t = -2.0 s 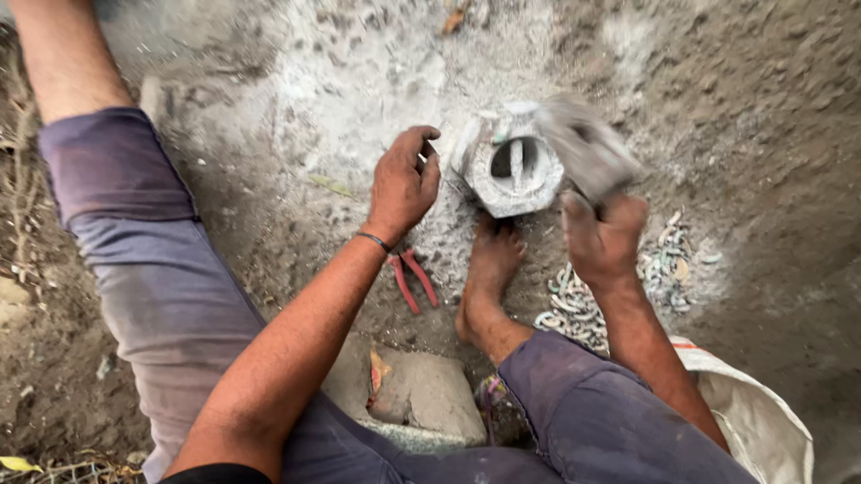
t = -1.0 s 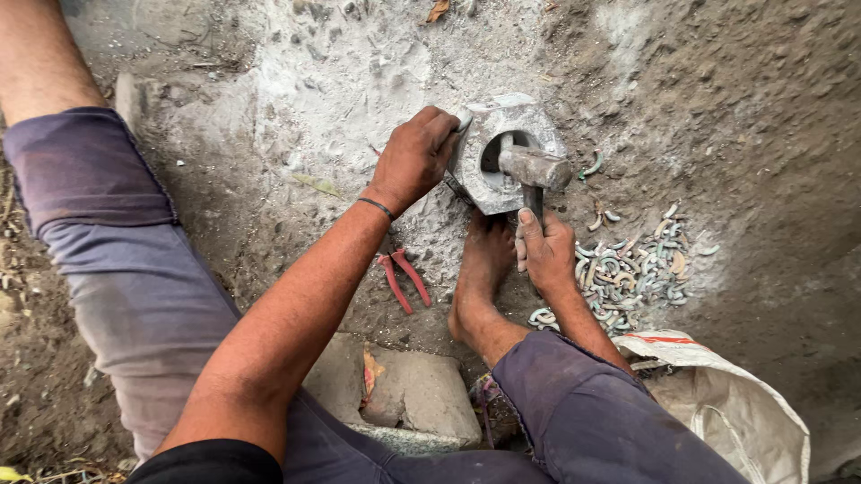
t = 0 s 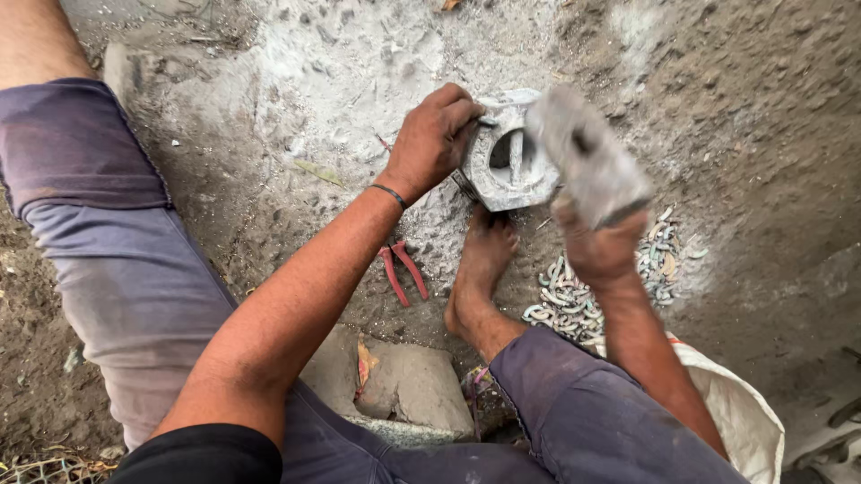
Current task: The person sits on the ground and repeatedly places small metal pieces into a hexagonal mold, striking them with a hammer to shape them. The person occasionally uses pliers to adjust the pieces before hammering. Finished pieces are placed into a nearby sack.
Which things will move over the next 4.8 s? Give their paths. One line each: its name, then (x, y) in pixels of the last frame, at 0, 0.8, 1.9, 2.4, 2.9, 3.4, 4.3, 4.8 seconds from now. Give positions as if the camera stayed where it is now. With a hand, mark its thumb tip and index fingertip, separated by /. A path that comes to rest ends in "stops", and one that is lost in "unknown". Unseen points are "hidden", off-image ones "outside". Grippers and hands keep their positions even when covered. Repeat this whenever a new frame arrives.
short steel sledge hammer: (589, 161) (573, 125) (548, 141) (568, 152) (521, 185) (511, 197) (517, 190) (530, 158)
left hand: (478, 127)/(478, 119) (475, 124)/(478, 116) (472, 126)/(473, 103) (463, 123)/(460, 107) (469, 122)/(479, 108) (475, 138)/(487, 127) (476, 138)/(473, 128) (482, 137)/(479, 130)
right hand: (570, 195)/(567, 189) (555, 170)/(559, 192) (537, 180)/(548, 173) (549, 189)/(553, 196) (505, 224)/(509, 241) (516, 169)/(531, 139) (513, 231)/(524, 231) (538, 187)/(530, 189)

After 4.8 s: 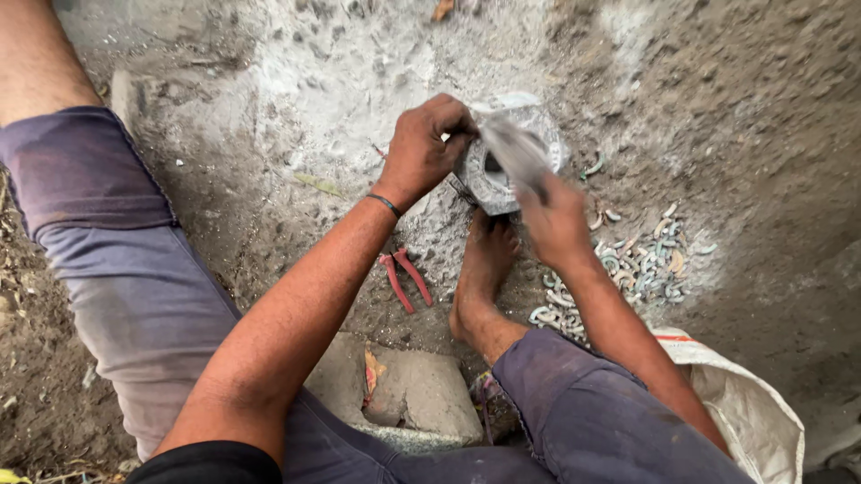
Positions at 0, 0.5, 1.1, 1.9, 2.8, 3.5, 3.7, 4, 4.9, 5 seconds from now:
short steel sledge hammer: (518, 153) (513, 164) (533, 157) (555, 158) (453, 199) stops
small curved metal piece: (481, 129) (483, 128) (482, 121) (485, 130) (512, 183) hidden hidden hidden hidden hidden
left hand: (471, 136)/(467, 129) (463, 136)/(465, 128) (470, 134)/(461, 126) (469, 138)/(464, 129) (506, 193)/(501, 186) (366, 195)/(362, 193) (379, 200)/(372, 196) (375, 199)/(371, 197) (402, 209)/(397, 203) (435, 215)/(432, 209)
right hand: (530, 182)/(523, 185) (508, 190)/(527, 196) (532, 190)/(533, 193) (544, 196)/(540, 204) (514, 196)/(517, 189) (520, 190)/(526, 189) (520, 191)/(528, 190) (526, 191)/(530, 191) (524, 203)/(529, 199) (517, 205)/(522, 201)

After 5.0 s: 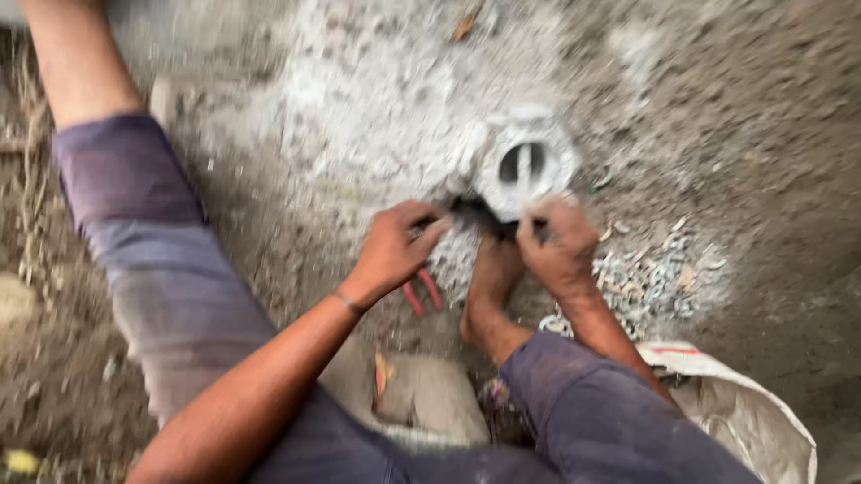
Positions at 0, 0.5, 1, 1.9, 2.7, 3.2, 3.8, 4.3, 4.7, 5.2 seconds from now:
red-handled pliers: (420, 289) (420, 289) (420, 289) (428, 267) (420, 284) (418, 271) (405, 301) (478, 359) (486, 342) (476, 327)
small curved metal piece: hidden (474, 202) (428, 230) (401, 171) (370, 153) (383, 169) (382, 171) (383, 164) (384, 158) (392, 156)
thin wire strand: hidden hidden hidden hidden hidden hidden (379, 203) (429, 220) (466, 234) hidden
left hand: (443, 222)/(440, 216) (476, 212)/(480, 195) (417, 221)/(436, 215) (409, 181)/(403, 152) (374, 158)/(381, 143) (386, 168)/(387, 159) (373, 148)/(381, 162) (332, 111)/(344, 114) (395, 169)/(398, 149) (402, 169)/(403, 150)
right hand: (522, 214)/(528, 209) (509, 213)/(519, 209) (744, 219)/(757, 218) (443, 269)/(463, 259) (431, 285)/(437, 270) (432, 278)/(451, 278) (412, 312)/(421, 321) (477, 368)/(483, 384) (476, 363)/(482, 369) (466, 349)/(493, 359)

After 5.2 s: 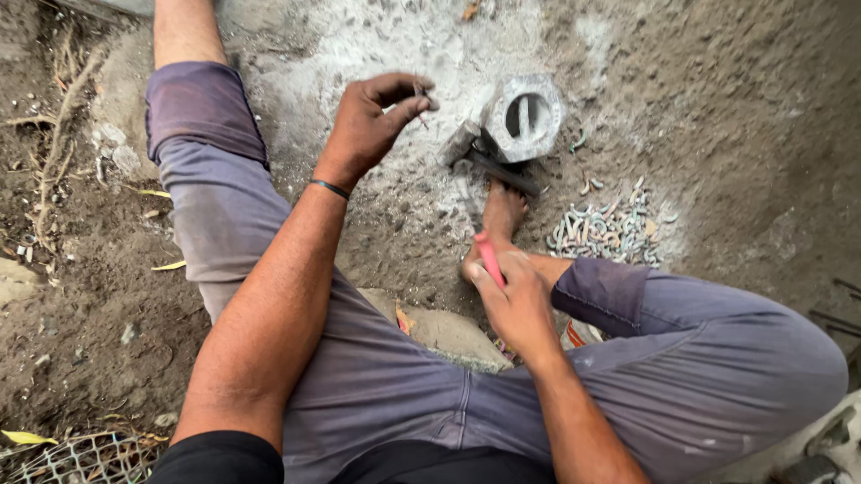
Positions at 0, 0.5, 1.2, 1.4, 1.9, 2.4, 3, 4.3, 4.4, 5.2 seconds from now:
short steel sledge hammer: (474, 155) (474, 155) (474, 155) (474, 155) (474, 155) (474, 155) (474, 155) (561, 101) (552, 101) (549, 90)
red-handled pliers: (484, 246) (449, 260) (438, 274) (434, 271) (438, 282) (440, 259) stops
small curved metal piece: (420, 91) (422, 95) (399, 93) (407, 91) (414, 90) (422, 104) (491, 99) (500, 102) stops
left hand: (428, 102)/(429, 87) (427, 110)/(428, 95) (400, 93)/(398, 87) (407, 90)/(413, 84) (398, 71)/(417, 92) (413, 98)/(420, 90) (483, 103)/(482, 94) stops
right hand: (474, 270)/(495, 282) (451, 289)/(472, 294) (443, 300)/(462, 298) (441, 298)/(458, 296) (435, 305)/(453, 296) (551, 349)/(550, 286) (486, 205)/(512, 192) (544, 142)/(544, 155) (540, 144)/(541, 157) (533, 143)/(538, 160)

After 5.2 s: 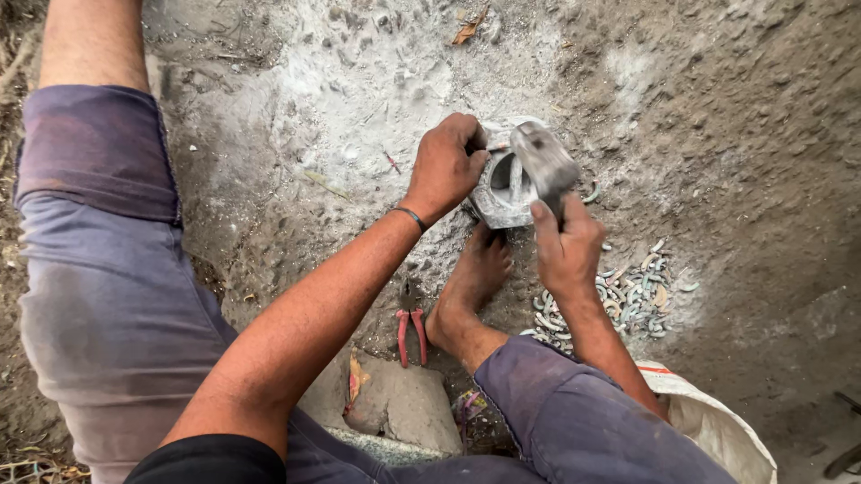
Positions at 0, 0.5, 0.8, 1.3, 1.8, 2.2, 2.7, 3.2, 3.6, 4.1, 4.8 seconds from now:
short steel sledge hammer: (545, 167) (528, 162) (522, 164) (468, 243) (478, 233) stops
small curved metal piece: (496, 148) (501, 152) (504, 155) (510, 160) (533, 152) (546, 146) (560, 139) (529, 144) (502, 164) (554, 118) (538, 129)
left hand: (482, 154)/(474, 146) (486, 152)/(476, 145) (485, 151)/(473, 143) (496, 170)/(490, 157) (506, 170)/(501, 128) (404, 170)/(400, 156) (448, 162)/(439, 147) (472, 188)/(467, 176) (483, 180)/(491, 159) (469, 169)/(469, 128) (454, 188)/(450, 164)
right hand: (533, 206)/(540, 221) (522, 197)/(536, 219) (519, 200)/(529, 212) (471, 276)/(480, 290) (543, 154)/(545, 153) (552, 131)/(560, 137) (557, 137)/(568, 139) (525, 165)/(535, 166) (503, 180)/(510, 170) (550, 134)/(554, 138) (549, 137)/(554, 144)

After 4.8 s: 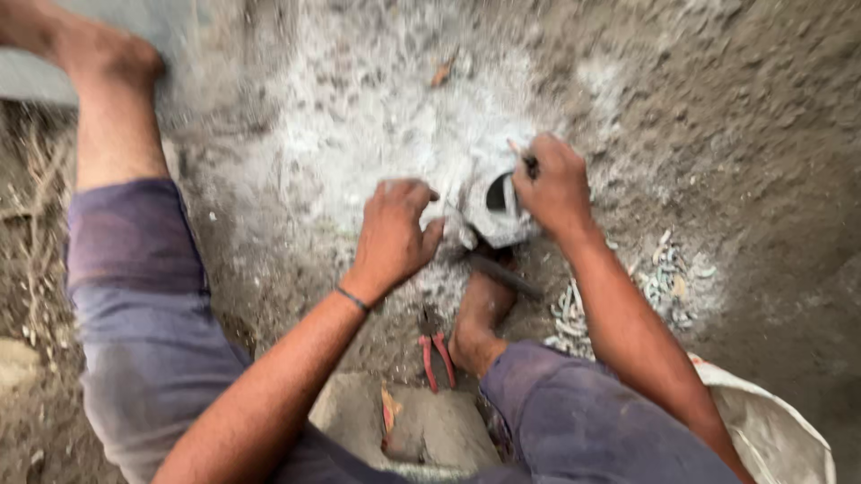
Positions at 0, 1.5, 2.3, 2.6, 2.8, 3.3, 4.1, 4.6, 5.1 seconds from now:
short steel sledge hammer: (474, 255) (474, 255) (474, 255) (474, 255) (474, 255) (474, 255) (471, 245) (473, 251) (528, 187)
small curved metal piece: (515, 149) (530, 169) hidden hidden hidden hidden hidden hidden hidden
small curved metal piece: hidden hidden hidden hidden hidden (633, 263) (458, 177) (476, 166) (478, 163)
left hand: (441, 221)/(433, 200) (446, 213)/(443, 156) (435, 225)/(439, 204) (434, 229)/(437, 211) (436, 244)/(437, 228) (462, 252)/(466, 231) (436, 180)/(443, 186) (456, 165)/(452, 162) (462, 169)/(451, 173)
right hand: (529, 155)/(533, 161) (520, 161)/(530, 168) (667, 385)/(674, 389) (673, 418)/(683, 428) (621, 302)/(628, 310) (625, 262)/(637, 263) (496, 277)/(512, 259) (488, 295)/(495, 291) (514, 218)/(529, 222)

